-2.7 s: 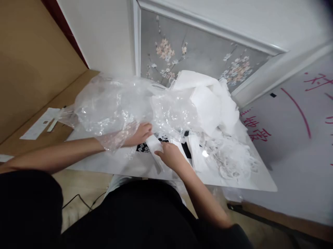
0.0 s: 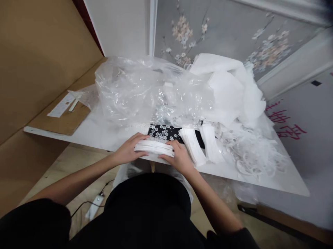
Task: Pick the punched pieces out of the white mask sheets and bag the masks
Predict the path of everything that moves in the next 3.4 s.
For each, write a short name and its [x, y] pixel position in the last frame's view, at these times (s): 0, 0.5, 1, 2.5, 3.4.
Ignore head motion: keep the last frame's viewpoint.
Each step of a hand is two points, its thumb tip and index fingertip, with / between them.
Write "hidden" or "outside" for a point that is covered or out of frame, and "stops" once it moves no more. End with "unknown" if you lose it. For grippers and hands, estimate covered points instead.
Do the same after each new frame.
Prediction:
stack of white folded masks: [154, 147] [153, 148] [153, 150] [151, 146] [162, 122]
left hand: [148, 152]/[150, 138] [147, 151]/[150, 141] [145, 153]/[146, 142] [142, 147]/[143, 141] unknown
right hand: [159, 156]/[165, 144] [157, 158]/[168, 146] [157, 160]/[165, 140] [161, 151]/[164, 147] [177, 120]/[176, 112]

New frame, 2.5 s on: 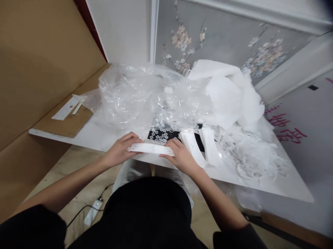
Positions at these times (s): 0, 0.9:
stack of white folded masks: [151, 149] [164, 126]
right hand: [160, 153]/[163, 149] [175, 123]/[175, 115]

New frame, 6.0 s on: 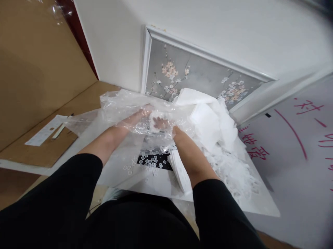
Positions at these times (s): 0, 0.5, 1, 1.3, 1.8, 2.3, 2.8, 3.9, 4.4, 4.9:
stack of white folded masks: [180, 172] [180, 172] [179, 170] [175, 169] [165, 171] [155, 177] [154, 177] [155, 178] [154, 164] [153, 160]

